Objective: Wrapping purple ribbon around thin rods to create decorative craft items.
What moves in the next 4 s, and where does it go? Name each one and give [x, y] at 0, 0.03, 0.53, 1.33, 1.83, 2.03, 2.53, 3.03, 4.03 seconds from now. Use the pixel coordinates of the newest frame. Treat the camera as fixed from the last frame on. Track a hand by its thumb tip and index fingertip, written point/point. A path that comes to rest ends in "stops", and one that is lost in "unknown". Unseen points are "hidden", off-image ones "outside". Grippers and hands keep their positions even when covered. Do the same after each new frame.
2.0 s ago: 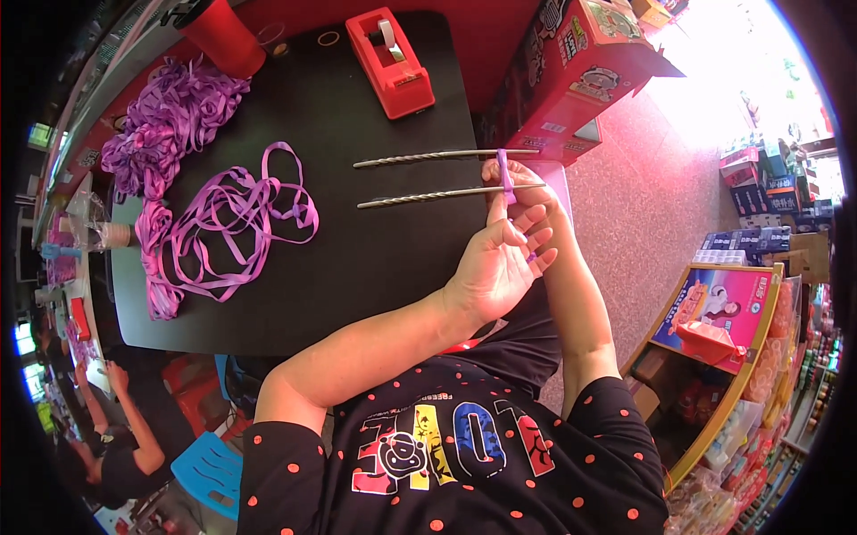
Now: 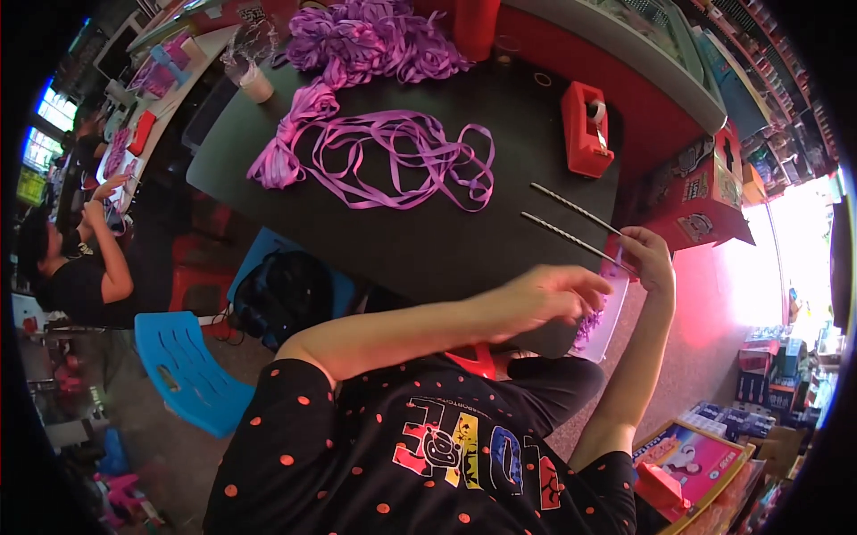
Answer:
purple ribbon: hidden hidden [470, 158] [653, 308] [666, 322] [662, 295] [604, 240] [606, 243] [577, 258]
left hand: [579, 307]/[604, 282] [562, 298]/[589, 282] [482, 194]/[480, 182] [657, 305]/[649, 300] [671, 317]/[663, 314] [669, 288]/[660, 284] [623, 216]/[624, 212] [613, 231]/[612, 226] [613, 232]/[610, 226]
right hand: [623, 237]/[621, 232] [624, 237]/[622, 232] [627, 287]/[638, 278] [668, 334]/[663, 321] [666, 330]/[656, 319] [672, 302]/[658, 293] [611, 244]/[599, 237] [615, 244]/[605, 237] [547, 290]/[548, 290]

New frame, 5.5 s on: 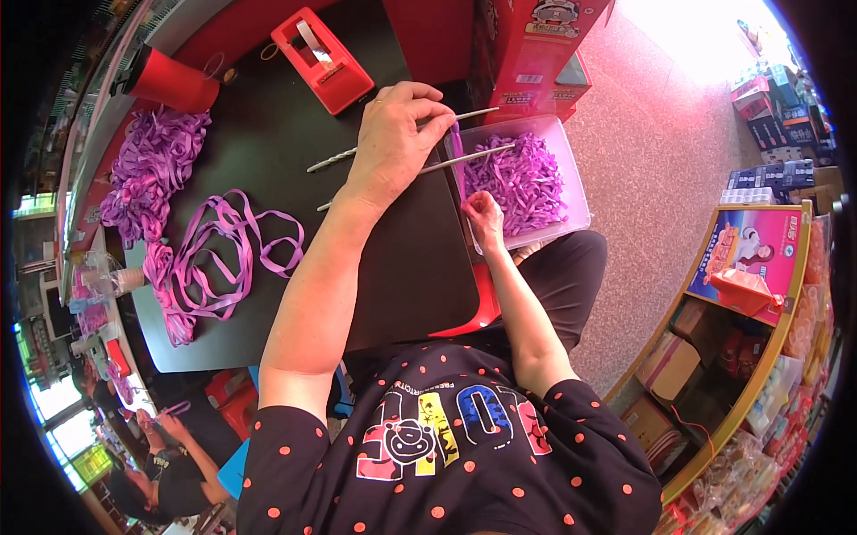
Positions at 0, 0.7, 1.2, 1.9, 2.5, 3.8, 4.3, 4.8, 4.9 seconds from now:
purple ribbon: [459, 163] [487, 213] [487, 229] [511, 231] [445, 82] [458, 150] [465, 126] stops
left hand: [441, 122]/[439, 114] [446, 108]/[440, 104] [449, 108]/[442, 106] [452, 105]/[446, 104] [436, 132]/[445, 115] [437, 123]/[443, 112] stops
right hand: [460, 204]/[463, 201] [514, 311]/[516, 304] [512, 337]/[513, 330] [614, 404]/[605, 346] outside [572, 165]/[509, 131] [489, 64]/[462, 70] [498, 123]/[478, 129] [491, 117]/[473, 126]

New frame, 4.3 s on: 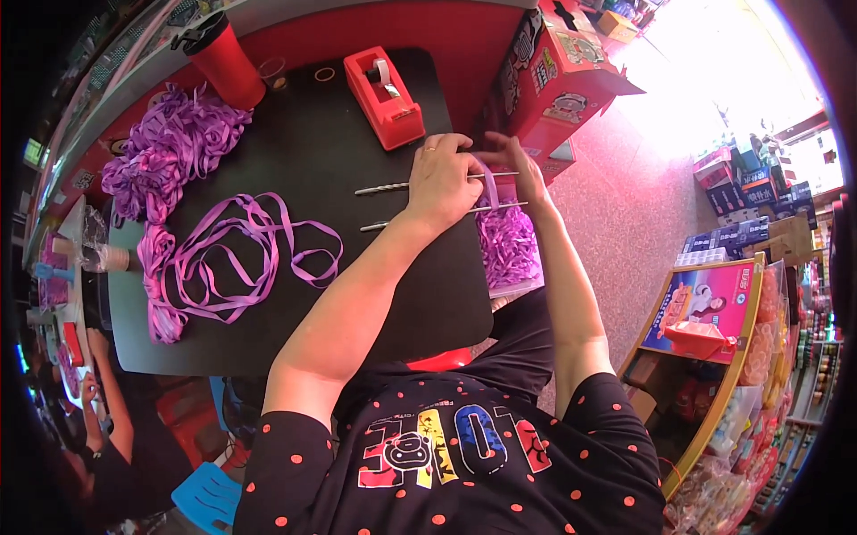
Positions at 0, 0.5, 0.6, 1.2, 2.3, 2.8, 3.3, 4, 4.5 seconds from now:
purple ribbon: [489, 185] [490, 186] [490, 188] [484, 162] [494, 201] [491, 193] stops
left hand: [472, 181]/[474, 173] [470, 178]/[473, 168] [472, 178]/[478, 165] [471, 179]/[474, 172] [491, 183]/[495, 170] [473, 191]/[517, 196] [469, 196]/[498, 192] [482, 196]/[510, 190] [482, 197]/[511, 186]
right hand: [518, 138]/[490, 137] [514, 186]/[494, 189] [508, 181]/[490, 185] [527, 98]/[498, 108] [523, 199]/[508, 200] [529, 189]/[513, 194] [525, 138]/[511, 130] [410, 72]/[418, 81] [421, 104]/[426, 112]

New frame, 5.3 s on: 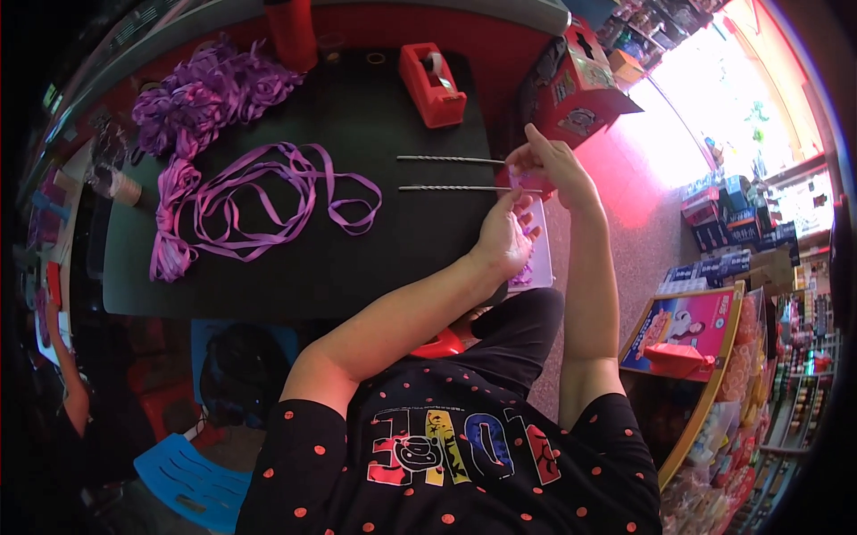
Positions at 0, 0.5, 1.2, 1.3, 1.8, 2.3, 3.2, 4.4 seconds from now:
piece of clear tape: [514, 169] [533, 177] [534, 177] [529, 175] [510, 176] [519, 179] hidden hidden
left hand: [516, 189]/[521, 189] [537, 207]/[512, 185] [537, 210]/[506, 191] [537, 210]/[506, 191] [538, 210]/[519, 190] [537, 218]/[521, 188] [534, 220]/[526, 195] [527, 218]/[526, 197]
right hand: [528, 127]/[512, 162] [544, 176]/[539, 205] [550, 184]/[547, 186] [539, 176]/[535, 179] [510, 175]/[515, 179] [532, 173]/[516, 177] [518, 180]/[509, 180] [514, 181]/[505, 185]

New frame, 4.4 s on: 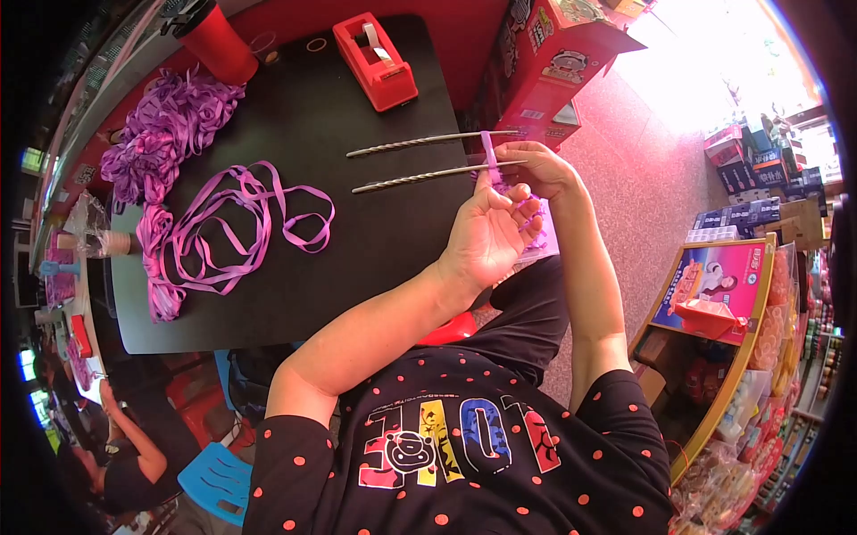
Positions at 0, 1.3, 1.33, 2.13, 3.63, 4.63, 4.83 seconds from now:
purple ribbon: hidden [308, 217] [308, 217] [308, 217] [334, 234] [587, 239] [582, 214]
left hand: [509, 200]/[507, 173] [507, 201]/[505, 162] [507, 201]/[507, 161] [536, 254]/[561, 229] [313, 225]/[308, 204] [582, 237]/[577, 234] [580, 198]/[577, 202]
right hand: [498, 149]/[490, 153] [507, 155]/[493, 148] [510, 156]/[495, 148] [492, 135]/[491, 123] [521, 245]/[525, 216] [597, 247]/[593, 238] [589, 218]/[578, 213]

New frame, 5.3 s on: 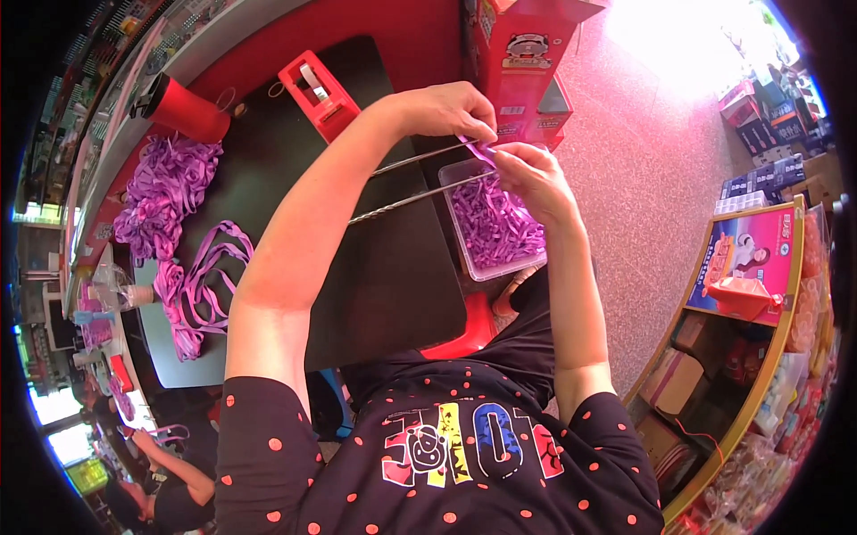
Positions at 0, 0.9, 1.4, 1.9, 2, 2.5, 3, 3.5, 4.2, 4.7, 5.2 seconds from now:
purple ribbon: [481, 152] [462, 172] [455, 162] [454, 173] [459, 174] [468, 175] [463, 188] [457, 197] [452, 194] [451, 195] [457, 214]
left hand: [495, 140]/[488, 141] [443, 151]/[439, 145] [443, 152]/[441, 146] [440, 154]/[438, 149] [446, 153]/[443, 150] [443, 153]/[441, 146] [443, 152]/[441, 145] stops
right hand: [500, 153]/[493, 153] [468, 165]/[470, 151] [452, 153]/[449, 143] [458, 188]/[462, 183] [468, 199]/[470, 192] [478, 203]/[477, 198] [472, 221]/[475, 219] [464, 243]/[465, 239] [457, 240]/[457, 233] [460, 251]/[458, 241] [481, 298]/[470, 286]

